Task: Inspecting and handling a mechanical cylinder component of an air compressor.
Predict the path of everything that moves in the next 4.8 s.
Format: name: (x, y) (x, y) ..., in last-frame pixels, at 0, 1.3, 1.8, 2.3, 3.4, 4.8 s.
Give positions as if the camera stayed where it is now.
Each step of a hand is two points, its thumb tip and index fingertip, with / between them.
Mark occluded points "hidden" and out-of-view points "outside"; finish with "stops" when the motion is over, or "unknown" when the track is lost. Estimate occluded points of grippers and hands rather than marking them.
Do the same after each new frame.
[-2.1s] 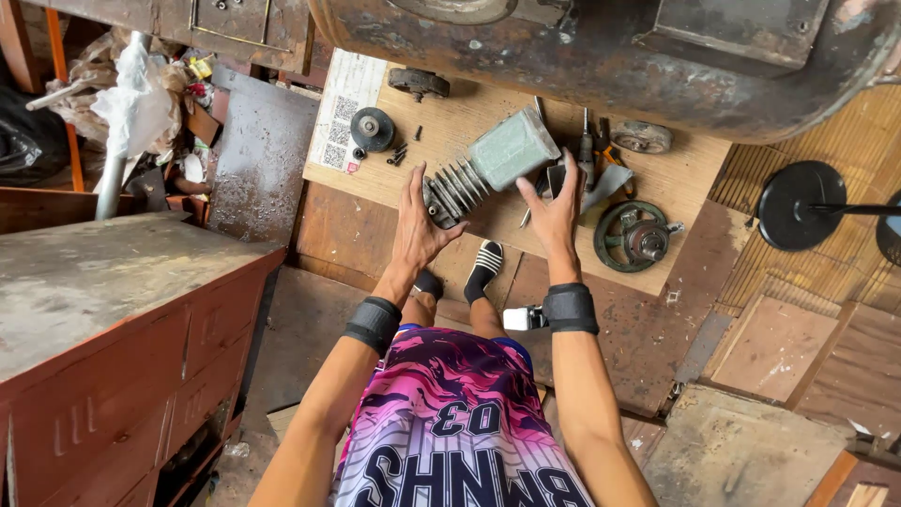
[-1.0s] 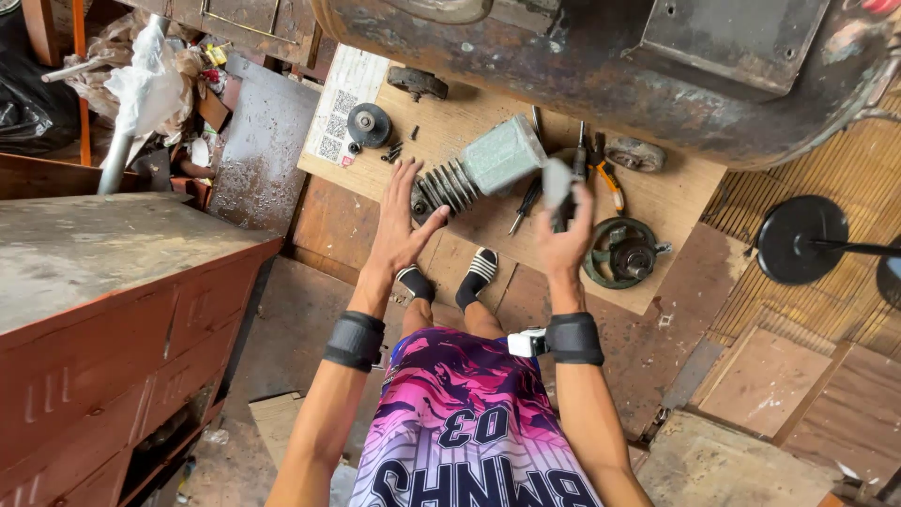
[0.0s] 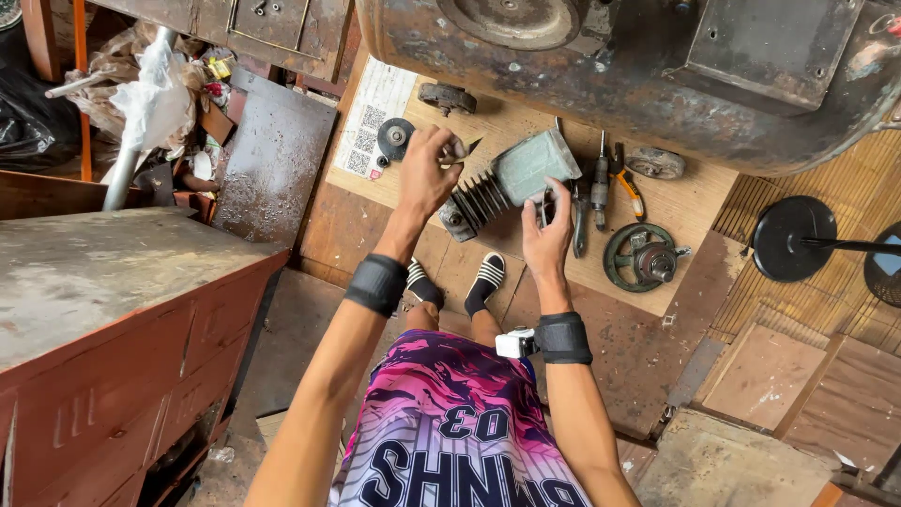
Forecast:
gray-green compressor pump with finned cylinder: (512, 180) (515, 190) (525, 205) (497, 206) (461, 160) (509, 165)
folded gray sandpaper: (545, 208) (600, 194) (609, 211) (561, 168) (531, 139) (586, 170)
left hand: (457, 162)/(456, 152) (493, 245)/(438, 197) (488, 257)/(450, 207) (477, 264)/(430, 227) (417, 181)/(405, 196) (495, 221)/(489, 232)
right hand: (529, 203)/(546, 178) (577, 184)/(589, 164) (587, 205)/(595, 185) (551, 168)/(555, 144) (527, 145)/(528, 124) (587, 150)/(581, 155)

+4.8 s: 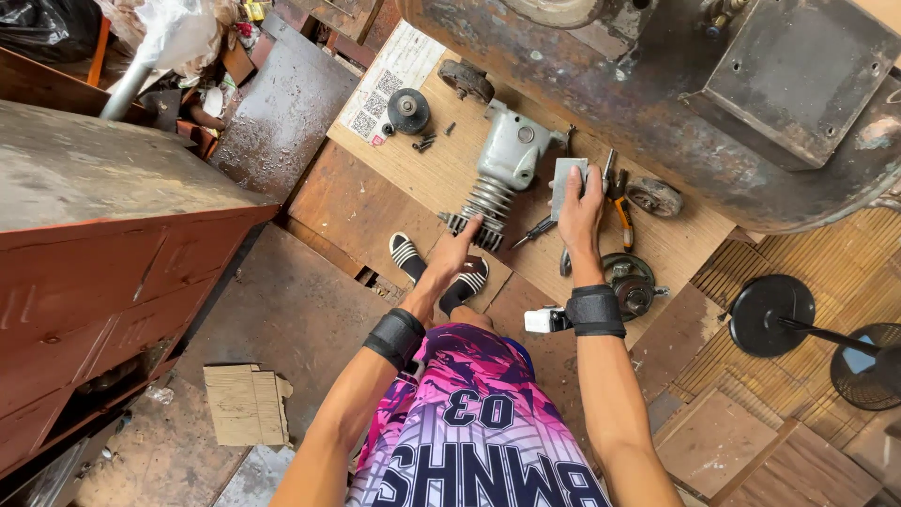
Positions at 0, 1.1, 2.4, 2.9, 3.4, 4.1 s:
gray-green compressor pump with finned cylinder: (503, 169) (493, 158) stops
folded gray sandpaper: (567, 183) (542, 154) (544, 166) (542, 153) (541, 145) (537, 169)
left hand: (475, 216)/(470, 230) (489, 207)/(462, 145) stops
right hand: (573, 168)/(568, 172) (540, 141)/(552, 143) (543, 166)/(555, 166) (535, 146)/(542, 148) (533, 140)/(542, 138) (529, 163)/(535, 159)

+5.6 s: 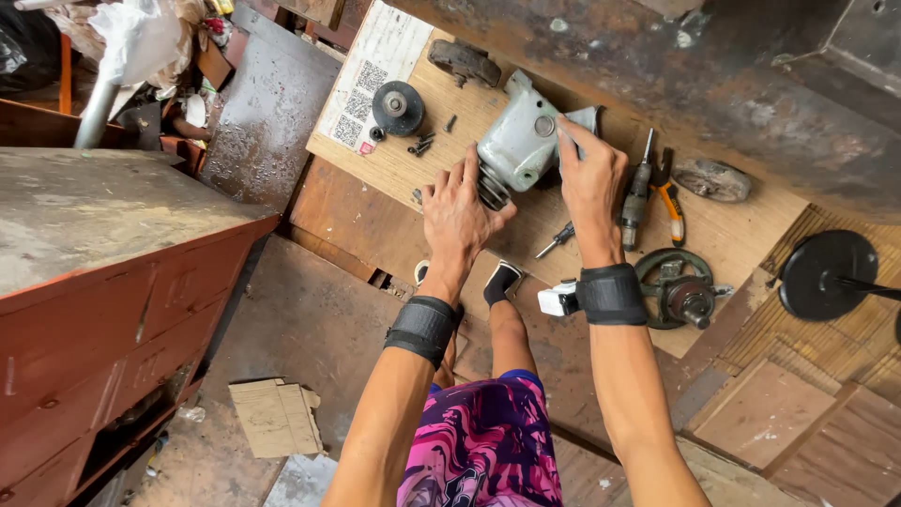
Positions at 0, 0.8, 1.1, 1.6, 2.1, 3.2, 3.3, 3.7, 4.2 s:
folded gray sandpaper: (579, 130) (574, 132) (575, 124) (574, 126) (587, 138) (576, 132) (572, 150) (585, 137) (575, 154)
right hand: (563, 130)/(565, 114) (560, 133)/(561, 118) (562, 121)/(565, 105) (559, 121)/(562, 108) (577, 131)/(581, 116) (560, 133)/(566, 119) (558, 152)/(562, 138) (572, 132)/(575, 118) (561, 151)/(566, 139)

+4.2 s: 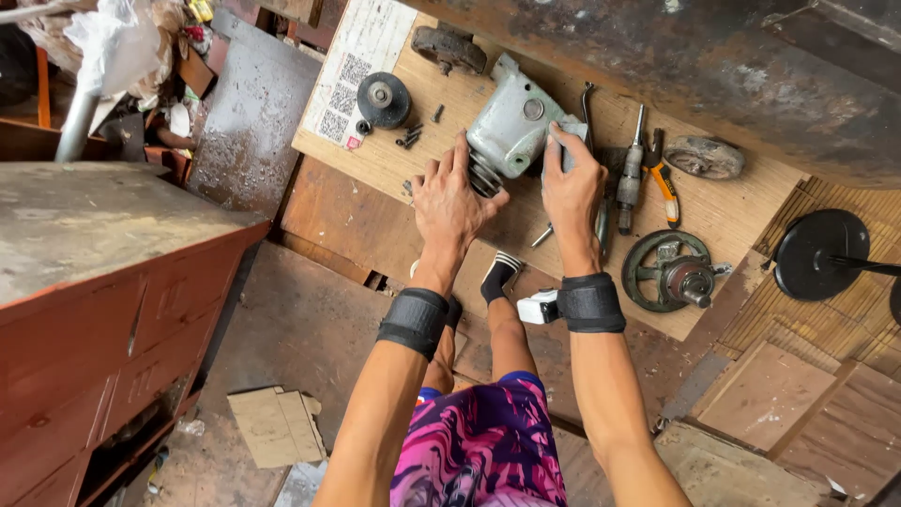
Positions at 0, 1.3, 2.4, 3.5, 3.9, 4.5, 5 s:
folded gray sandpaper: (567, 141) (567, 154) (573, 128) (553, 171) (544, 184) (557, 165) (557, 179)
right hand: (553, 138)/(557, 125) (551, 148)/(555, 133) (558, 123)/(562, 108) (544, 163)/(548, 147) (541, 171)/(543, 159) (561, 149)/(560, 144) (565, 167)/(568, 152)

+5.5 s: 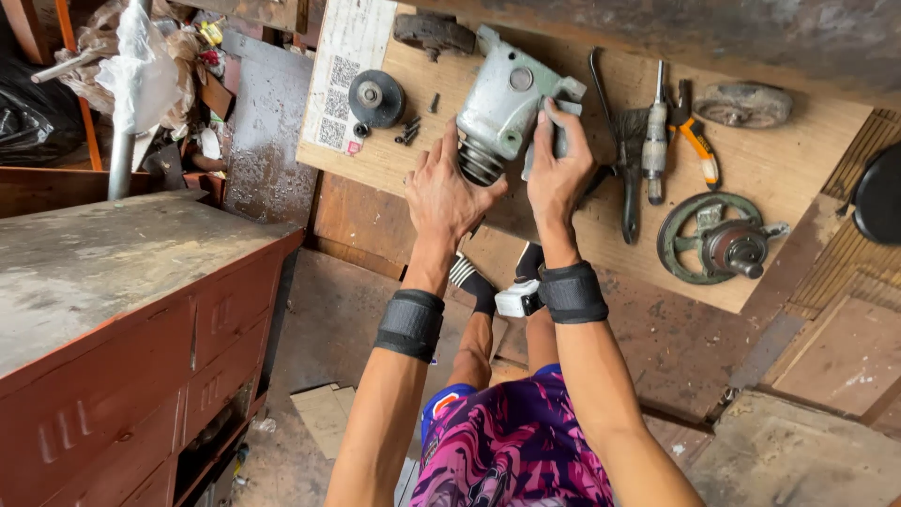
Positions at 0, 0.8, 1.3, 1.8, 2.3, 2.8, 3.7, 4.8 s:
folded gray sandpaper: (553, 132) (545, 164) (538, 177) (558, 161) (553, 154) (562, 143) (561, 133) (551, 124)
left hand: (503, 183)/(450, 116) (502, 196)/(453, 118) (501, 195)/(456, 118) (505, 197)/(458, 117) (507, 196)/(458, 116) (507, 198)/(459, 122) (503, 200)/(455, 119) (494, 199)/(445, 119)
right hand: (542, 119)/(544, 107) (534, 154)/(539, 143) (530, 165)/(532, 155) (541, 155)/(544, 145) (538, 155)/(541, 140) (552, 132)/(554, 115) (558, 118)/(558, 108) (548, 109)/(552, 104)

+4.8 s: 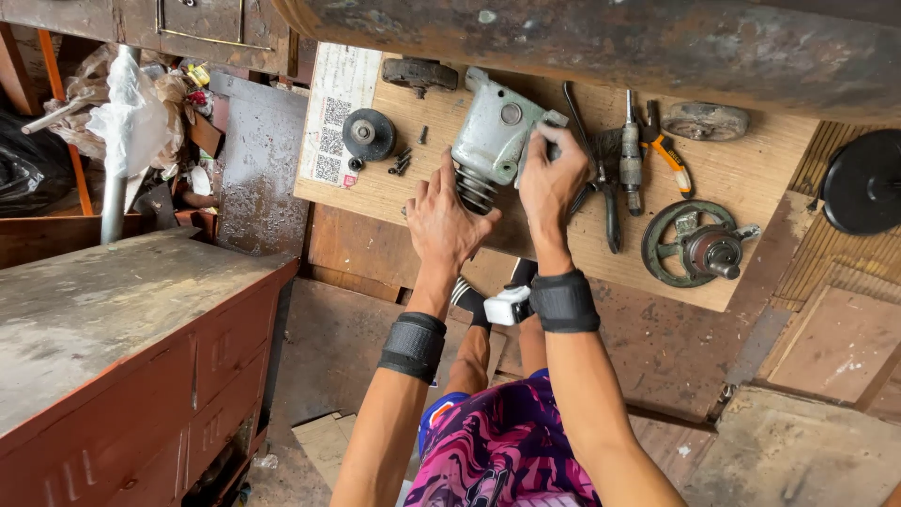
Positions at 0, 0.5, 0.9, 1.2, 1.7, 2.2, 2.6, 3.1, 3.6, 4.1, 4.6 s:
folded gray sandpaper: (541, 144) (537, 135) (534, 136) (536, 136) (545, 143) (532, 152) (521, 170) (528, 151) (534, 139) (536, 145) (548, 134)
right hand: (537, 131)/(540, 126) (536, 119)/(540, 113) (533, 120)/(536, 115) (531, 121)/(534, 114) (534, 138)/(533, 122) (513, 166)/(522, 127) (519, 188)/(519, 138) (524, 164)/(526, 125) (534, 149)/(531, 112) (538, 152)/(535, 118) (545, 132)/(542, 106)

